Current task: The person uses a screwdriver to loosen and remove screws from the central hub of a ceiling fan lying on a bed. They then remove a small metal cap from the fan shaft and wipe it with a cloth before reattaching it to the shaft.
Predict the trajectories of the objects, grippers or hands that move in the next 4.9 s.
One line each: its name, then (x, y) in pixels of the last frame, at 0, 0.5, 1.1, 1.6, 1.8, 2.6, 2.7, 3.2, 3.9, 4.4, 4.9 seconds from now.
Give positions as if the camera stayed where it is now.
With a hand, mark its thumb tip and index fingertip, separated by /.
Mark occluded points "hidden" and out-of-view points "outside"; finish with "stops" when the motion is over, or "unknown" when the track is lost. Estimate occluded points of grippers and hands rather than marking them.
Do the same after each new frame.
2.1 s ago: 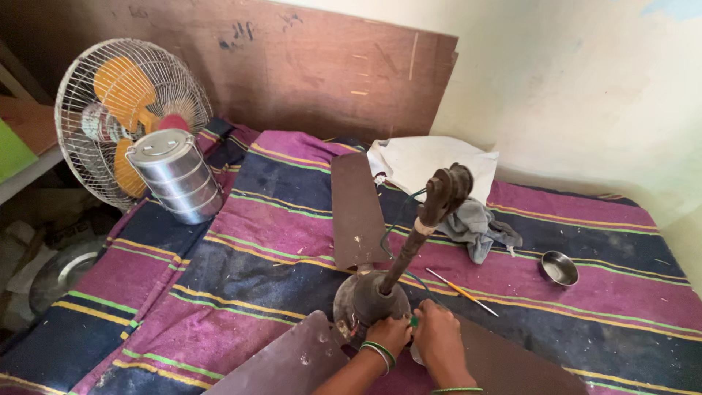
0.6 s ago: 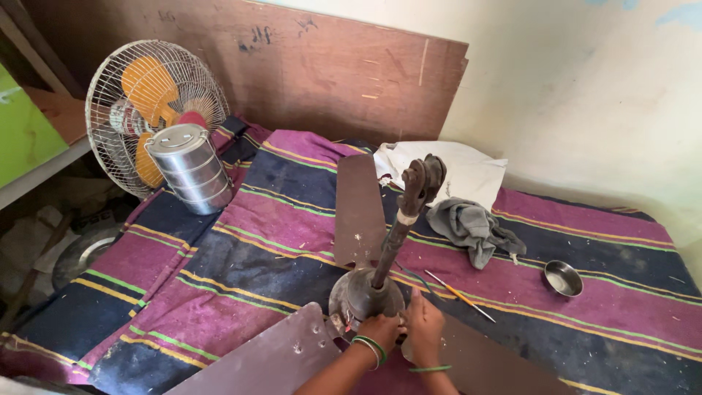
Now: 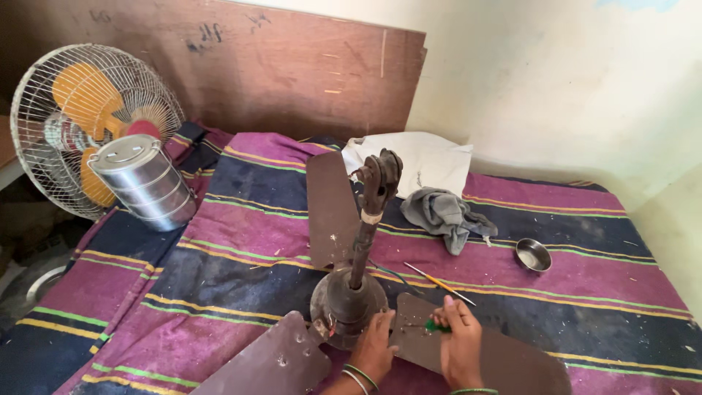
green-handled screwdriver: (430, 326) (406, 325) (403, 301) (395, 294) (390, 292) hidden hidden hidden hidden hidden hidden
left hand: (396, 346)/(391, 316) (385, 330)/(382, 328) (369, 355)/(377, 330) (370, 355)/(373, 327) (384, 331)/(379, 299) (392, 303)/(389, 306) (394, 304)/(389, 306) (392, 301)/(395, 302) (391, 303)/(392, 302) (395, 301)/(391, 304) (390, 306)/(392, 300)
right hand: (452, 300)/(448, 315) (401, 329)/(406, 319) (404, 302)/(407, 293) (400, 296)/(399, 295) (392, 293)/(396, 293) (391, 290)/(401, 286) (391, 290)/(400, 287) (402, 299)/(403, 299) (395, 292)/(396, 282) (389, 286)/(398, 291) (398, 292)/(401, 288)

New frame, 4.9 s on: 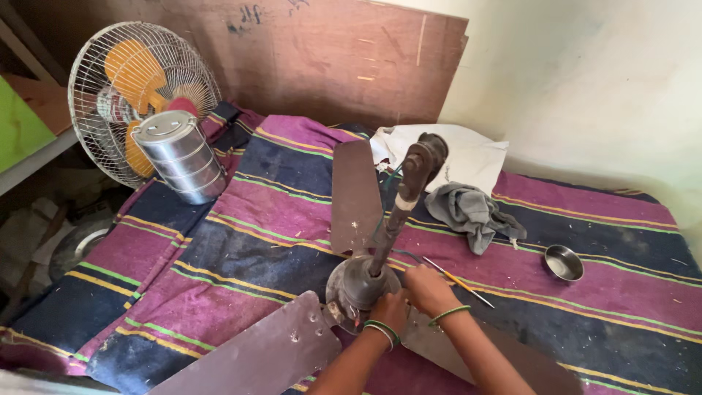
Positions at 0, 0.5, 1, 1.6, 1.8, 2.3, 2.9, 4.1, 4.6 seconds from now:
green-handled screwdriver: hidden hidden (413, 298) (418, 290) (419, 288) (422, 282) hidden hidden hidden
right hand: (412, 289)/(416, 285) (394, 291)/(404, 283) (415, 294)/(415, 290) (407, 289)/(411, 288) (410, 280)/(415, 282) (415, 279)/(420, 275) (407, 256)/(414, 280) (398, 258)/(413, 280) (421, 248)/(417, 272)

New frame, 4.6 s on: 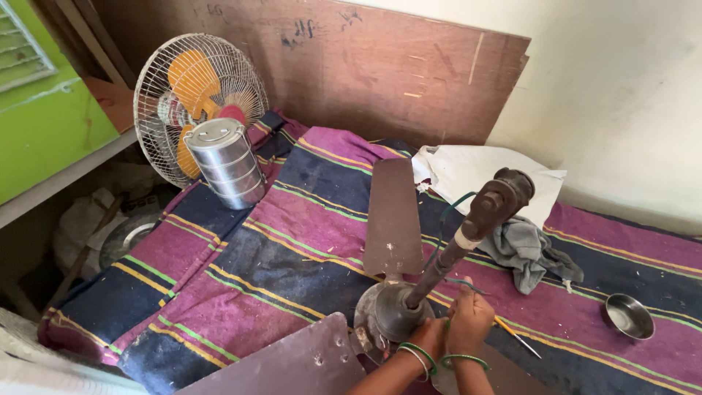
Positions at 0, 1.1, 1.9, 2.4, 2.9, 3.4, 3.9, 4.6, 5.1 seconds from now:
green-handled screwdriver: hidden (486, 343) (452, 290) (447, 287) (493, 300) (460, 279) (496, 343) (473, 312) (450, 286)
brown three-blade ceiling fan: (395, 315) (390, 329) (382, 365) (370, 363) (396, 356) (385, 346) (389, 345) (393, 356) (385, 358)
left hand: (450, 331)/(451, 330) (431, 355)/(433, 362) (392, 255)/(389, 259) (352, 299)/(345, 292) (422, 323)/(435, 282) (421, 305)/(411, 296) (363, 284)/(363, 250) (394, 303)/(411, 285) (427, 309)/(420, 291)
right hand: (467, 283)/(461, 309) (467, 331)/(471, 335) (425, 269)/(432, 263) (420, 267)/(422, 263) (462, 279)/(460, 260) (428, 282)/(427, 261) (466, 313)/(474, 319) (440, 304)/(449, 279) (419, 293)/(424, 275)

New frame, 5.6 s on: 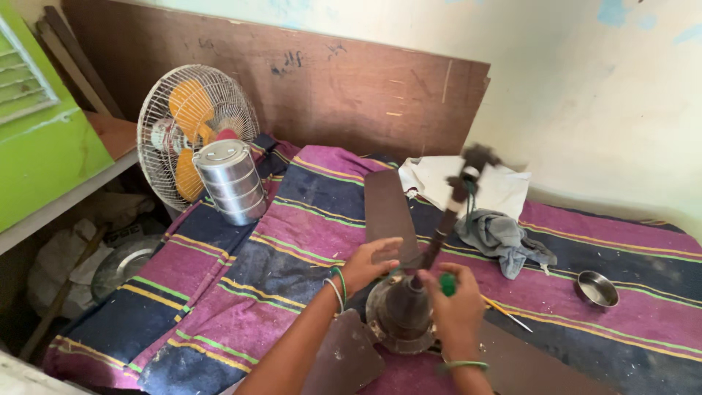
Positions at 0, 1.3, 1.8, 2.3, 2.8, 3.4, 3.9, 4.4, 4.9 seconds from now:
green-handled screwdriver: (449, 286) (447, 255) (440, 258) (494, 380) outside (500, 394) (456, 322) (442, 343) (442, 368)
left hand: (393, 263)/(401, 241) (398, 271)/(404, 253) (415, 280)/(415, 264) (345, 325)/(334, 318) (340, 317)/(324, 324) (336, 321)/(322, 331) (391, 325)/(371, 287) (398, 340)/(378, 291) (365, 372)/(363, 315)
right hand: (422, 272)/(443, 268) (419, 247)/(444, 253) (420, 247)/(447, 247) (475, 355)/(469, 375) (478, 366)/(478, 369) (476, 365)/(472, 375) (448, 321)/(457, 306) (432, 347)/(443, 317) (443, 375)/(447, 339)

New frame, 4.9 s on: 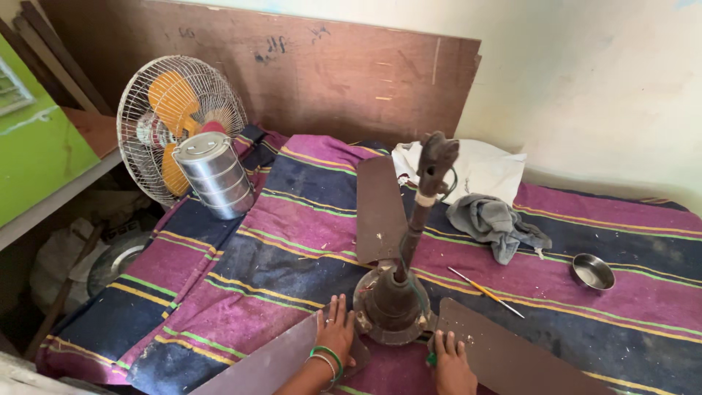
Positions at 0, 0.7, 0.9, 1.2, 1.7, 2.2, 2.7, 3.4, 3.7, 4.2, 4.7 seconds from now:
green-handled screwdriver: (432, 360) (441, 348) (446, 346) (443, 309) (447, 342) (454, 330) (450, 320) (464, 328) (434, 337) (403, 338) (404, 353)
left hand: (352, 365)/(350, 309) (357, 376)/(350, 316) (338, 336)/(327, 300) (295, 326)/(287, 331) (293, 317)/(284, 320) (396, 268)/(383, 237) (450, 218)/(430, 227) (448, 215)/(426, 232) (441, 243)/(424, 231) (379, 306)/(365, 273) (399, 284)/(393, 266)
right hand: (432, 366)/(437, 330) (438, 349)/(437, 338) (431, 340)/(446, 349) (423, 301)/(429, 291) (433, 340)/(443, 337) (436, 324)/(445, 328) (433, 314)/(435, 308) (445, 321)/(448, 317) (423, 316)/(430, 315) (411, 322)/(420, 301) (413, 349)/(423, 320)

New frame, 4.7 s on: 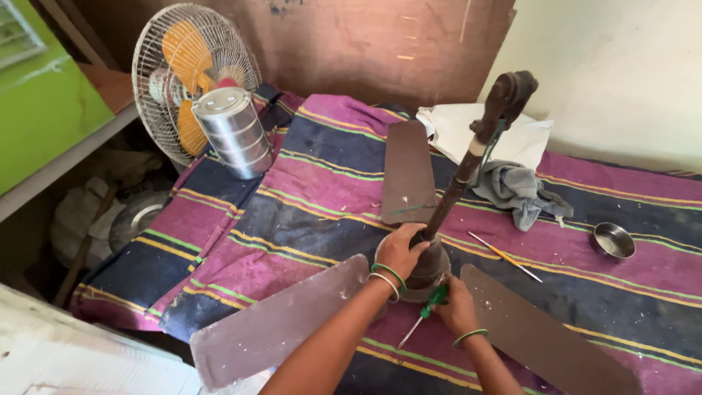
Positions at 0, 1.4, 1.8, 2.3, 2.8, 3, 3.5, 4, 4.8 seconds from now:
green-handled screwdriver: (426, 311) (430, 330) (431, 320) (431, 320) (431, 320) (431, 320) (431, 320) (431, 320) (423, 334)
left hand: (428, 244)/(423, 226) (376, 319)/(378, 326) (380, 315)/(375, 300) (390, 302)/(385, 285) (436, 267)/(397, 238) (433, 257)/(414, 229) (377, 282)/(366, 266) (385, 324)/(378, 301) (396, 324)/(395, 312)
right hand: (433, 307)/(444, 281) (438, 348)/(450, 314) (448, 339)/(446, 322) (454, 236)/(465, 213) (430, 204)/(436, 198) (432, 201)/(445, 196) (457, 250)/(471, 240) (420, 331)/(420, 307) (421, 339)/(417, 327)

